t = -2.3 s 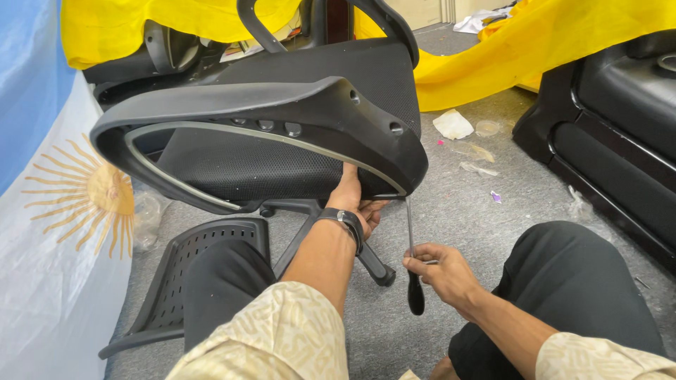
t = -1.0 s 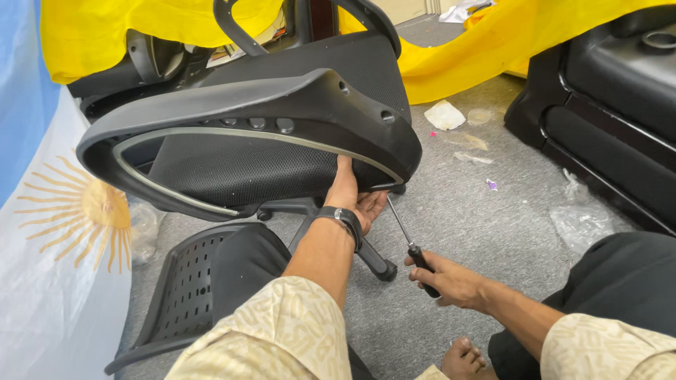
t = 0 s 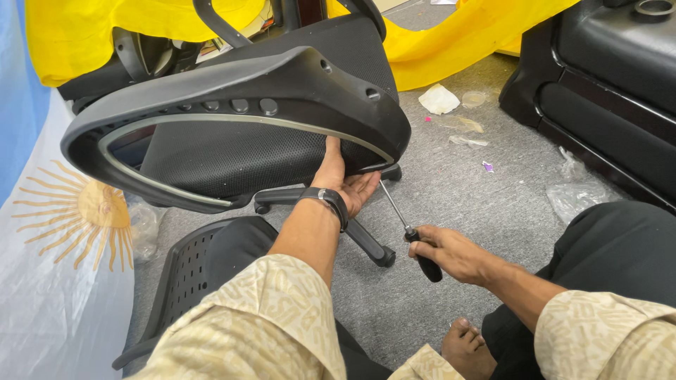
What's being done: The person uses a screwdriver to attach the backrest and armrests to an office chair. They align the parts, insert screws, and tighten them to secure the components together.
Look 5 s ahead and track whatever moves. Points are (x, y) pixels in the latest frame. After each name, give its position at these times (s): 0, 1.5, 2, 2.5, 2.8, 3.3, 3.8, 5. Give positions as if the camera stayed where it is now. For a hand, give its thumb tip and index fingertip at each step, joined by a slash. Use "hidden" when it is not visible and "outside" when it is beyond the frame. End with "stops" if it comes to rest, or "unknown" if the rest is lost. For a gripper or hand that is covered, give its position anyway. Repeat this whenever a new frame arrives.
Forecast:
black office chair with armrests: (269, 121) (265, 106) (251, 80) (256, 73) (258, 72) (255, 71) (259, 69) (258, 82)
black-handled screwdriver: (410, 231) (426, 224) (426, 167) (405, 171) (410, 163) (407, 158) (405, 157) (402, 170)
left hand: (330, 126)/(365, 165) (333, 111)/(365, 153) (305, 61)/(346, 104) (304, 51)/(349, 97) (302, 52)/(351, 95) (296, 52)/(340, 100) (289, 55)/(334, 104) (295, 70)/(338, 116)
right hand: (411, 247)/(413, 252) (434, 226)/(417, 231) (440, 169)/(436, 182) (403, 186)/(408, 173) (412, 181)/(417, 168) (405, 172)/(414, 176) (418, 177)/(420, 166) (405, 178)/(399, 171)

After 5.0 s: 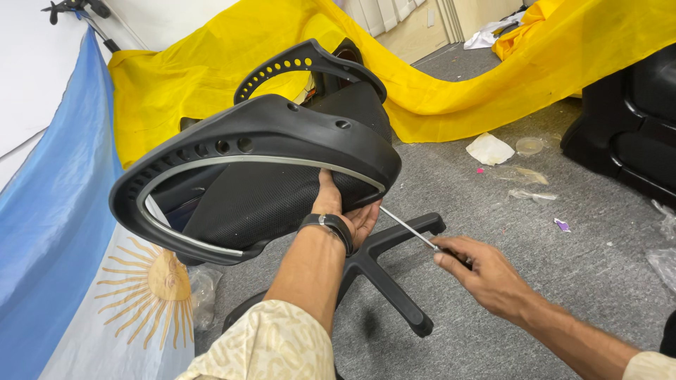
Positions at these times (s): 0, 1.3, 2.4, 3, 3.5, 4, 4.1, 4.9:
black office chair with armrests: (285, 174) (290, 180) (303, 185) (309, 188) (297, 189) (281, 193) (286, 195) (314, 197)
black-handled screwdriver: (435, 247) (441, 240) (453, 257) (444, 270) (488, 259) outside outside hidden
small metal screw: hidden hidden (403, 240) (425, 243) (446, 247) (582, 276) (653, 314) outside
left hand: (319, 160)/(364, 195) (331, 168)/(375, 204) (364, 206)/(394, 228) (366, 205)/(395, 225) (367, 200)/(393, 221) (364, 199)/(388, 218) (361, 199)/(389, 219) (360, 217)/(382, 238)
right hand: (439, 258)/(432, 247) (436, 250)/(439, 243) (432, 242)/(422, 241) (412, 244)/(417, 256) (454, 243)/(452, 250) (597, 268)/(590, 283) (671, 302)/(654, 317) outside

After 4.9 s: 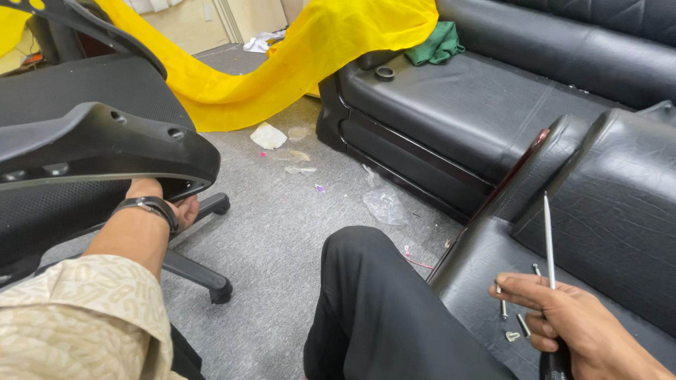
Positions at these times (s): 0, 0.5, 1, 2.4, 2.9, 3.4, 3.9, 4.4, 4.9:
black office chair with armrests: (69, 142) (69, 119) (63, 132) (20, 138) (2, 149) (35, 145) (60, 148) (81, 159) (135, 167)
black-handled screwdriver: (552, 296) (570, 300) (557, 293) (231, 144) (224, 148) (236, 147) (198, 237) (188, 227) (255, 218)
small metal screw: (499, 287) (518, 295) (526, 322) hidden hidden hidden hidden hidden hidden
left hand: (139, 167)/(170, 190) (133, 156)/(168, 180) (146, 153)/(181, 174) (167, 166)/(181, 183) outside outside/(39, 216) (15, 232)/(64, 222) (65, 246)/(103, 238) (163, 233)/(206, 219)
right hand: (510, 285)/(508, 303) (528, 290)/(528, 301) (523, 293)/(525, 299) (173, 154)/(223, 116) (165, 159)/(221, 122) (179, 140)/(225, 128) (166, 169)/(188, 206) (152, 169)/(168, 197) (218, 159)/(228, 188)

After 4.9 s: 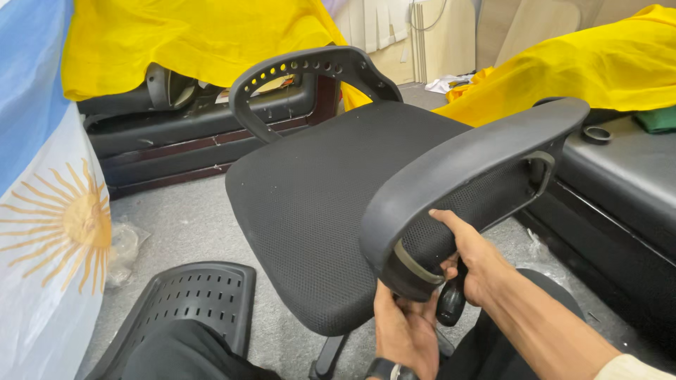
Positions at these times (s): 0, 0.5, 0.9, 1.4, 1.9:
black office chair with armrests: (370, 201) (389, 194) (409, 199) (384, 190) (354, 183)
black-handled screwdriver: (457, 280) (474, 275) (479, 279) (462, 249) (407, 218)
left hand: (380, 265)/(407, 262) (334, 221)/(275, 270) (335, 237)/(287, 267) (293, 281)/(294, 285) (328, 277)/(318, 269)
right hand: (437, 212)/(437, 241) (453, 209)/(457, 235) (460, 214)/(467, 243) (411, 199)/(441, 222) (363, 191)/(410, 183)

